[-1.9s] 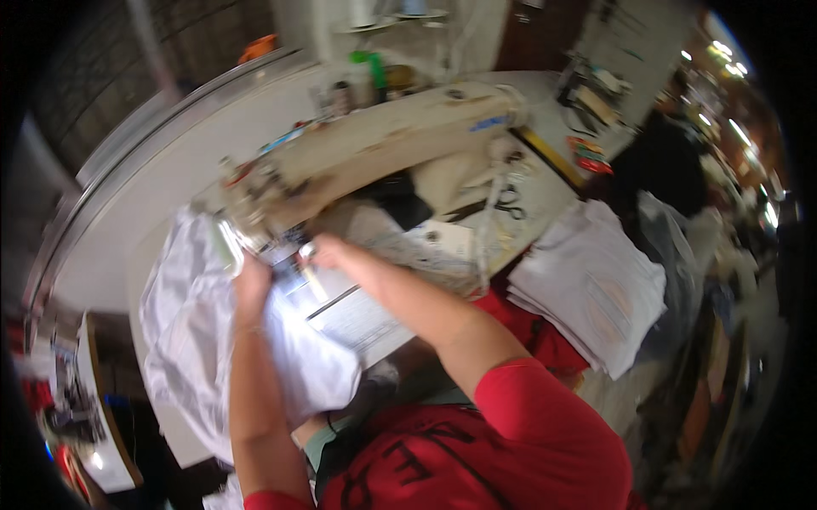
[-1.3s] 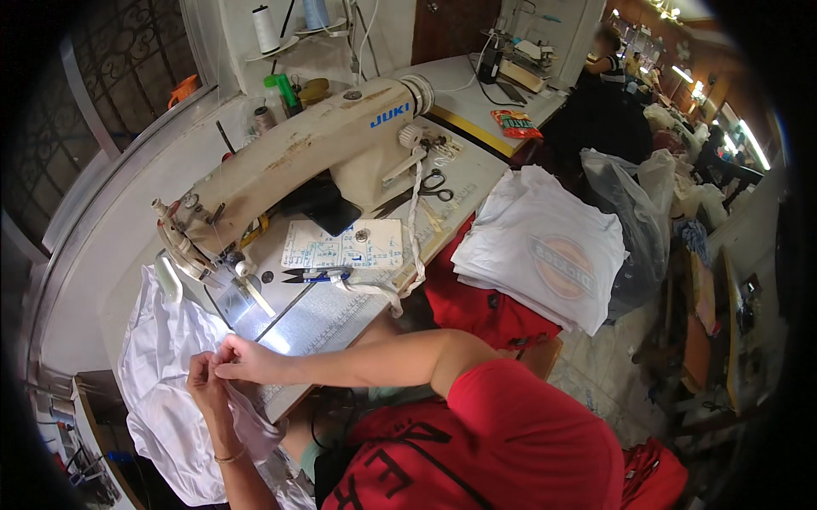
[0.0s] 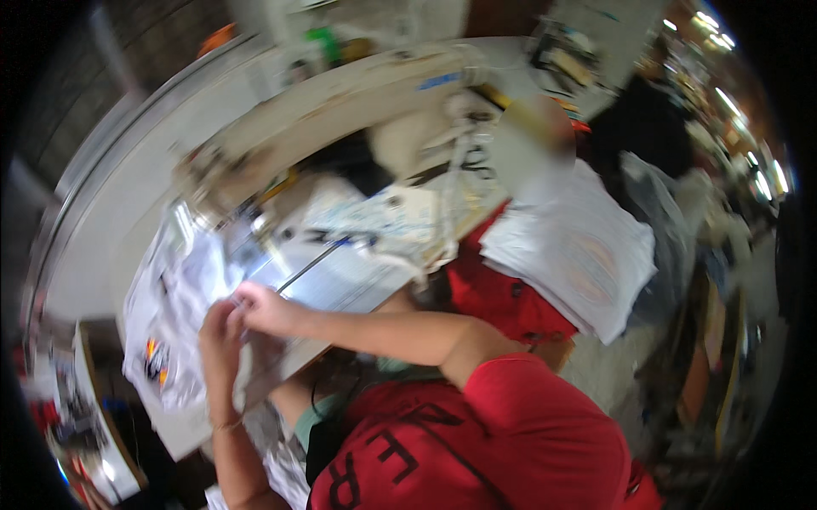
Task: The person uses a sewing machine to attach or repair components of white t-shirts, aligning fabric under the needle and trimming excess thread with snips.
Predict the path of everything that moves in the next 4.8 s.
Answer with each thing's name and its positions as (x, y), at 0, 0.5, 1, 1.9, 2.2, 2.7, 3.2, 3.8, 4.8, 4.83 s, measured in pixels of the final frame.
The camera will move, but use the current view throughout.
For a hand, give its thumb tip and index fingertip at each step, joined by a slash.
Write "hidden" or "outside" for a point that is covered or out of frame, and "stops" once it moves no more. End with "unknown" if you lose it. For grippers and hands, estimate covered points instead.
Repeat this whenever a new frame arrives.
left hand: (236, 313)/(236, 310) (257, 306)/(255, 298) (253, 307)/(249, 306) (293, 321)/(288, 312) (265, 294)/(263, 286) (261, 289)/(258, 283) (242, 260)/(238, 247) (247, 266)/(242, 256) (252, 267)/(248, 263) (251, 267)/(248, 264)
right hand: (242, 315)/(234, 306) (277, 290)/(253, 281) (259, 295)/(253, 287) (287, 292)/(278, 294) (296, 283)/(280, 262) (283, 241)/(288, 212) (367, 156)/(361, 138) (480, 54)/(475, 57) (470, 41)/(474, 49) (468, 41)/(472, 50)

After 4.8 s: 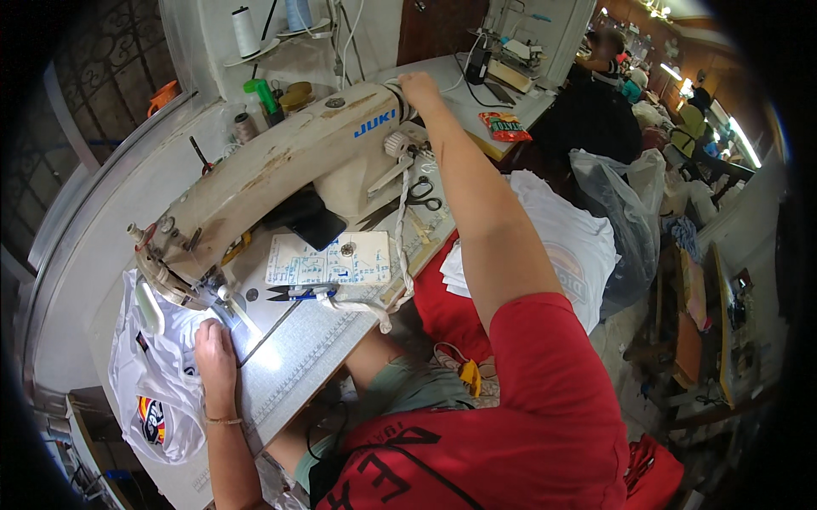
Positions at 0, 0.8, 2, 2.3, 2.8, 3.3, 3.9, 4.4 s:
white t-shirt with colorful logo: (156, 372) (158, 371) (157, 374) (161, 368) (166, 371) (165, 376) (166, 369) (151, 346)
sewing machine handwheel: (401, 97) (402, 95) (402, 95) (402, 95) (402, 95) (402, 95) (427, 83) (398, 92)
left hand: (223, 331)/(220, 328) (223, 335)/(222, 329) (225, 334)/(226, 337) (235, 337)/(232, 334) (261, 355)/(256, 351) (247, 342)/(239, 334) (244, 340)/(238, 337) (220, 295)/(215, 277)
right hand: (399, 74)/(404, 81) (236, 345)/(207, 333) (228, 333)/(215, 322) (238, 331)/(220, 321) (274, 329)/(251, 326) (384, 102)/(390, 83) (410, 67)/(417, 73) (261, 279)/(252, 271)

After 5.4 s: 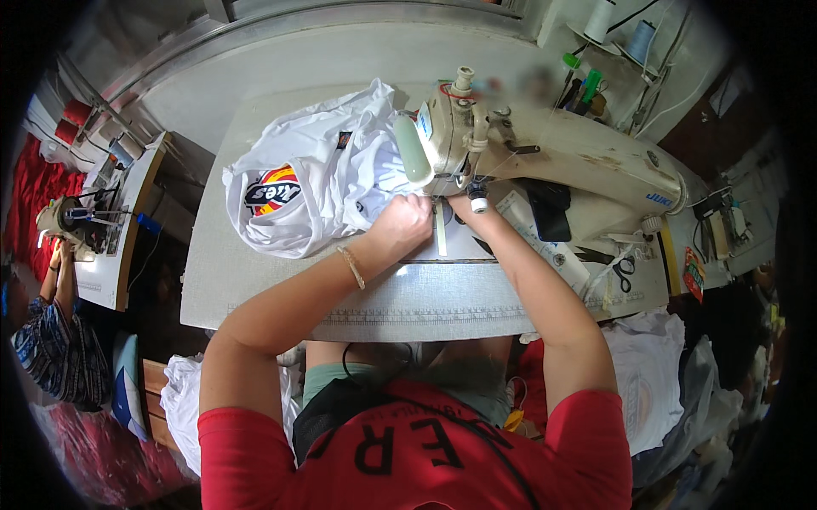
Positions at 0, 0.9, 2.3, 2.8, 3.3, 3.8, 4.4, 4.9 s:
right hand: (438, 187)/(440, 177) (454, 239)/(435, 229) (457, 231)/(439, 220) (460, 228)/(440, 214) (459, 226)/(441, 215) (459, 228)/(441, 216) (457, 227)/(439, 215) (593, 239)/(595, 220)

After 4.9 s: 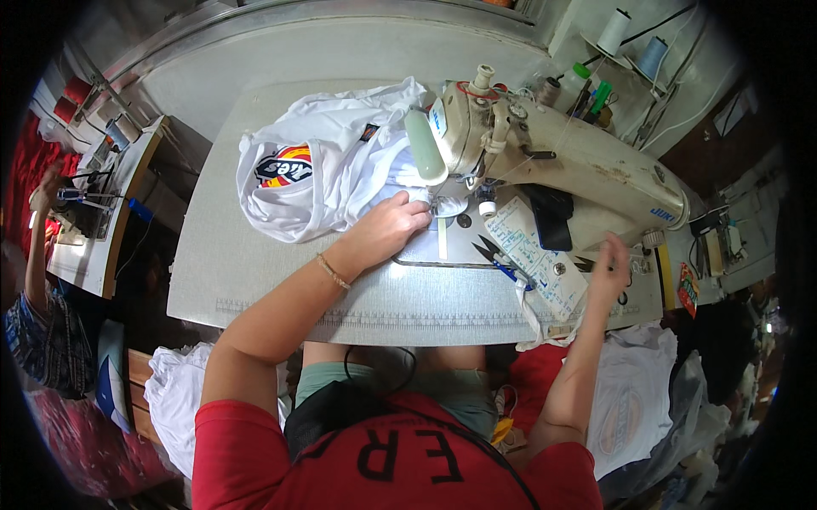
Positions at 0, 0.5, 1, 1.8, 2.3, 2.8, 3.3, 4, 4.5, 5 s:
white t-shirt with colorful logo: (329, 163) (329, 161) (330, 161) (329, 159) (320, 152) (318, 173) (309, 215) (319, 240) (326, 239) (210, 309)
left hand: (416, 230)/(425, 220) (415, 228)/(425, 219) (415, 219)/(423, 213) (415, 205)/(421, 199) (406, 167)/(406, 161) (356, 246)/(352, 245) (338, 317)/(338, 306) (379, 348)/(387, 324) (227, 212)/(214, 197) (80, 368)/(75, 354)
right hand: (594, 249)/(598, 231) (604, 268)/(607, 247) (607, 267)/(616, 242) (512, 246)/(511, 223) (452, 177)/(442, 184) (451, 197)/(451, 194) (367, 301)/(352, 280) (396, 306)/(389, 274) (403, 311)/(398, 283) (389, 339)/(369, 312)

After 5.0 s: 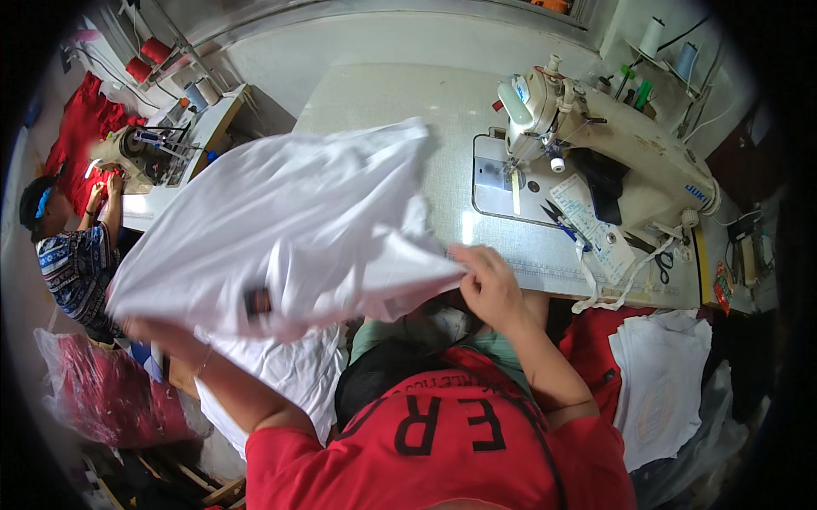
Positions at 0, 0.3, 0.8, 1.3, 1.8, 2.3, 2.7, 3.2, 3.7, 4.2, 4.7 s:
white t-shirt with colorful logo: (300, 236) (262, 364) (382, 191) (370, 215) (369, 217) (328, 269) (488, 272) (746, 390) (667, 375) stops
white t-shirt with black neck label: (281, 376) (281, 376) (281, 376) (281, 376) (281, 376) (281, 376) (281, 376) (281, 376) (281, 376) (281, 376) (243, 377)
left hand: (133, 288)/(129, 275) (187, 214)/(201, 202) (296, 182)/(292, 171) (264, 200)/(255, 186) (259, 199)/(268, 200) (145, 217)/(155, 214) (119, 120)/(131, 108) (732, 271)/(732, 270) (523, 349)/(531, 338) (262, 370)/(244, 362) (274, 331)/(272, 315)
right hand: (466, 279)/(454, 247) (478, 324)/(457, 309) (494, 224)/(498, 208) (475, 245)/(468, 236) (483, 248)/(468, 216) (471, 198)/(458, 174) (733, 346)/(742, 293) unknown

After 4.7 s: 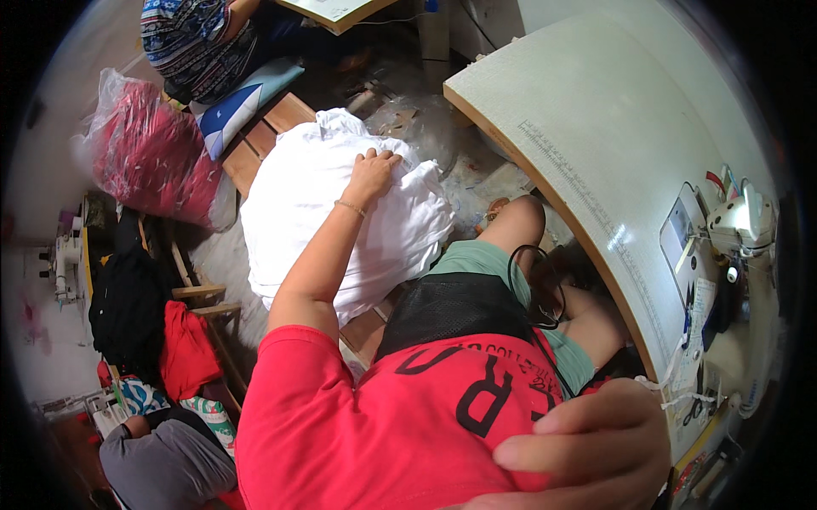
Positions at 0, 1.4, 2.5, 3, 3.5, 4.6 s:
white t-shirt with black neck label: (345, 210) (717, 265) (624, 154) (638, 200) (647, 205) (626, 61)
left hand: (379, 180)/(387, 164) (736, 157)/(727, 125) (493, 96)/(498, 74) (630, 216)/(635, 196) (656, 263)/(665, 258) unknown
right hand: outside/(475, 509) (720, 186)/(717, 150) (606, 193)/(609, 159) (648, 268)/(678, 252) (638, 284)/(680, 276) (751, 206)/(757, 177)

